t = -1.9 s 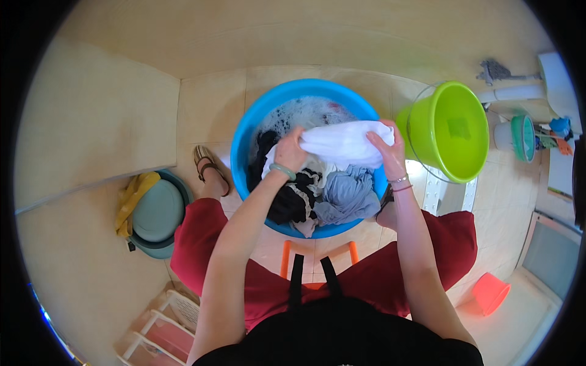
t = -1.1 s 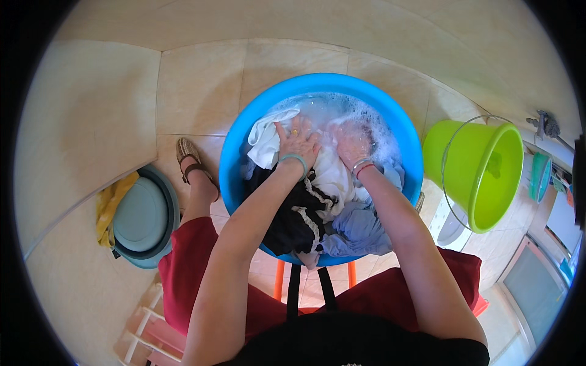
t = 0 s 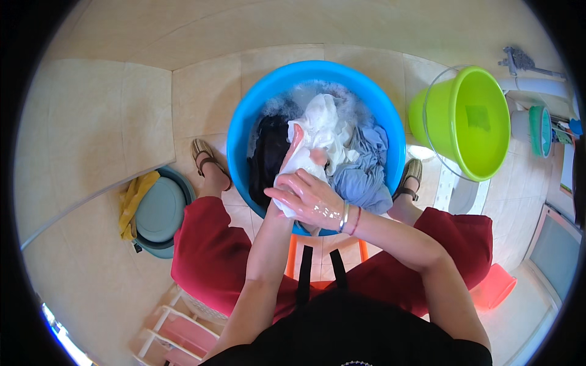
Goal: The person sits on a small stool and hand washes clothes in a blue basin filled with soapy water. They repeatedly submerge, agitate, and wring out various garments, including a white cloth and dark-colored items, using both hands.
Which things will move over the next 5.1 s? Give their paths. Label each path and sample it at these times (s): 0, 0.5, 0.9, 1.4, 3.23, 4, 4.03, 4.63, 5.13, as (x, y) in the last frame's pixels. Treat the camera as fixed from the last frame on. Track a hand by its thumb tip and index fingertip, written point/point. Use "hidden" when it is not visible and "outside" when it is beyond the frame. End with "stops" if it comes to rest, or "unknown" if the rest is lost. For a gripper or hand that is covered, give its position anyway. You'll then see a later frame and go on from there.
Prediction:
white cloth: (311, 142) (324, 138) (320, 126) (312, 115) (332, 155) (332, 136) (332, 133) (308, 117) (306, 118)
left hand: (292, 133)/(316, 133) (304, 137)/(317, 137) (299, 125)/(293, 119) (304, 116)/(295, 112) (315, 140)/(327, 146) (311, 161)/(326, 149) (306, 152)/(321, 140) (308, 141)/(307, 116) (304, 139)/(302, 134)
right hand: (286, 204)/(276, 194) (293, 162)/(303, 163) (344, 107)/(351, 110) (321, 124)/(319, 110) (354, 134)/(353, 137) (345, 127)/(347, 117) (343, 126)/(351, 115) (315, 117)/(319, 106) (333, 127)/(333, 124)

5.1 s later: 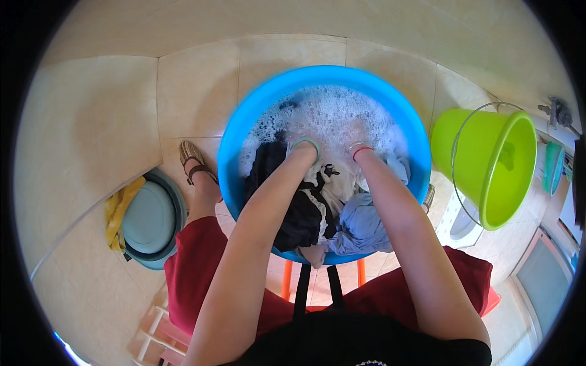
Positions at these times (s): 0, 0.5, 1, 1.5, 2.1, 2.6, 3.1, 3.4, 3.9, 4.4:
white cloth: (321, 137) (321, 154) (346, 197) (332, 180) (327, 124) (332, 129) (320, 159) (338, 182) (330, 166) (338, 134)
left hand: (311, 146)/(310, 138) (296, 126)/(332, 124) (298, 177)/(346, 172) (319, 169)/(324, 165) (316, 130)/(297, 111) (314, 124)/(306, 119) (314, 117)/(320, 107) (301, 146)/(329, 166) (328, 171)/(330, 179) (324, 141)/(303, 115)
right hand: (345, 134)/(346, 130) (315, 213)/(310, 210) (284, 253)/(295, 251) (334, 183)/(339, 183) (343, 135)/(352, 113) (346, 131)/(353, 130) (299, 220)/(298, 220) (280, 247)/(289, 241) (328, 185)/(330, 184) (368, 141)/(379, 128)

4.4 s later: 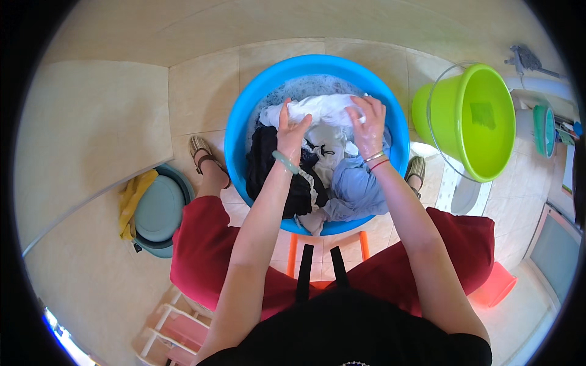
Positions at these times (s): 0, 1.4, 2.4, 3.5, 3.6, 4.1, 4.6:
white cloth: (320, 110) (306, 136) (324, 156) (307, 109) (315, 115) (317, 117) (302, 149)
left hand: (309, 117)/(291, 100) (289, 106)/(312, 118) (333, 147)/(331, 155) (312, 124)/(315, 105) (310, 123)/(313, 106) (312, 120)/(312, 107) (283, 115)/(305, 109)
right hand: (346, 112)/(354, 100) (279, 193)/(278, 179) (350, 135)/(346, 125) (322, 124)/(319, 105) (325, 125)/(324, 111) (332, 113)/(329, 102) (292, 213)/(288, 197)

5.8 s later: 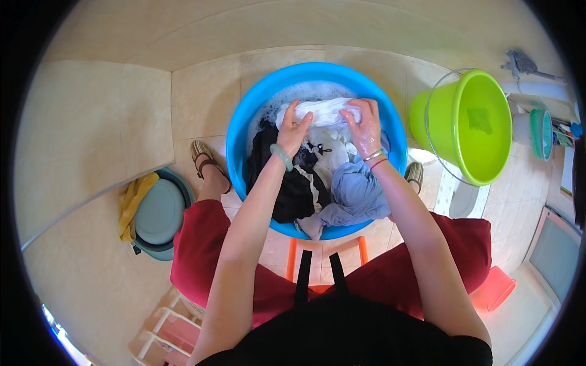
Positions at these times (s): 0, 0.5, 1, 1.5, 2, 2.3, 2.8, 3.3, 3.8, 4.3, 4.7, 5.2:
white cloth: (322, 112) (317, 123) (308, 120) (324, 142) (335, 149) (315, 136) (329, 119) (318, 115) (315, 116) (310, 118) (312, 152) (308, 150)
left hand: (306, 111)/(299, 102) (301, 118)/(293, 114) (302, 100)/(312, 99) (308, 115)/(337, 122) (299, 133)/(318, 131) (318, 138)/(319, 126) (300, 114)/(297, 94) (321, 126)/(319, 104) (321, 137)/(319, 128) (290, 111)/(306, 108) (309, 117)/(328, 111) (309, 128)/(317, 137)
right hand: (343, 112)/(351, 104) (326, 123)/(327, 116) (294, 154)/(296, 148) (281, 167)/(294, 167) (362, 130)/(365, 136) (331, 158)/(330, 134) (356, 127)/(336, 108) (327, 125)/(329, 105) (343, 141)/(342, 130) (319, 147)/(302, 138) (291, 199)/(279, 186) (302, 163)/(305, 161)

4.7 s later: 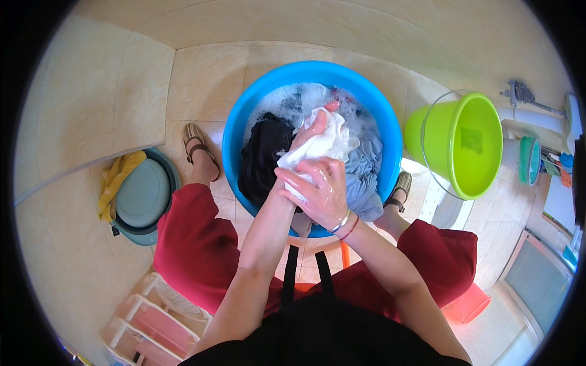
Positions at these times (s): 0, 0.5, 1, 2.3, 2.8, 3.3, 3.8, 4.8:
white cloth: (316, 146) (311, 144) (330, 148) (313, 112) (313, 129) (315, 157) (319, 149) (323, 102)
left hand: (317, 112)/(334, 109) (313, 123)/(319, 133) (279, 121)/(303, 120) (298, 118)/(294, 109) (308, 104)/(316, 93) (301, 115)/(328, 135) (302, 132)/(311, 143) (313, 117)/(300, 91)
right hand: (289, 191)/(281, 175) (305, 155)/(309, 154) (372, 134)/(349, 133) (327, 119)/(332, 107) (295, 177)/(288, 168) (285, 182)/(292, 172) (304, 164)/(311, 162) (331, 117)/(335, 99)

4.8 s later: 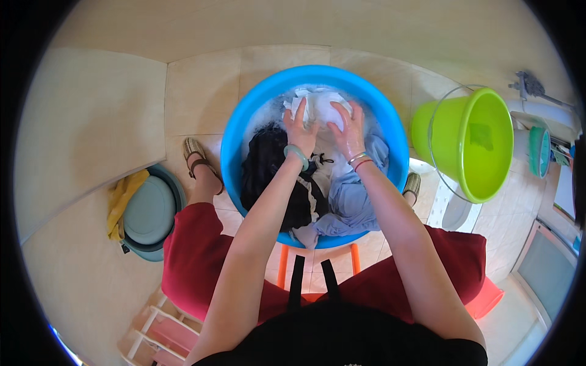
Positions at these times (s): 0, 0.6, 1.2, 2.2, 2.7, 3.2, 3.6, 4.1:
white cloth: (322, 108) (318, 113) (346, 186) (349, 189) (341, 182) (325, 162) (362, 171) (323, 143)
left hand: (313, 123)/(298, 98) (302, 122)/(309, 118) (330, 170)/(343, 162) (362, 197)/(346, 180) (357, 182)/(350, 171) (348, 161)/(339, 137) (371, 204)/(351, 173) (347, 178)/(332, 151)
right hand: (332, 123)/(335, 104) (329, 134)/(328, 119) (405, 145)/(355, 119) (331, 125)/(335, 154) (335, 138)/(333, 124) (382, 191)/(388, 150) (364, 166)/(342, 148) (356, 164)/(336, 153)

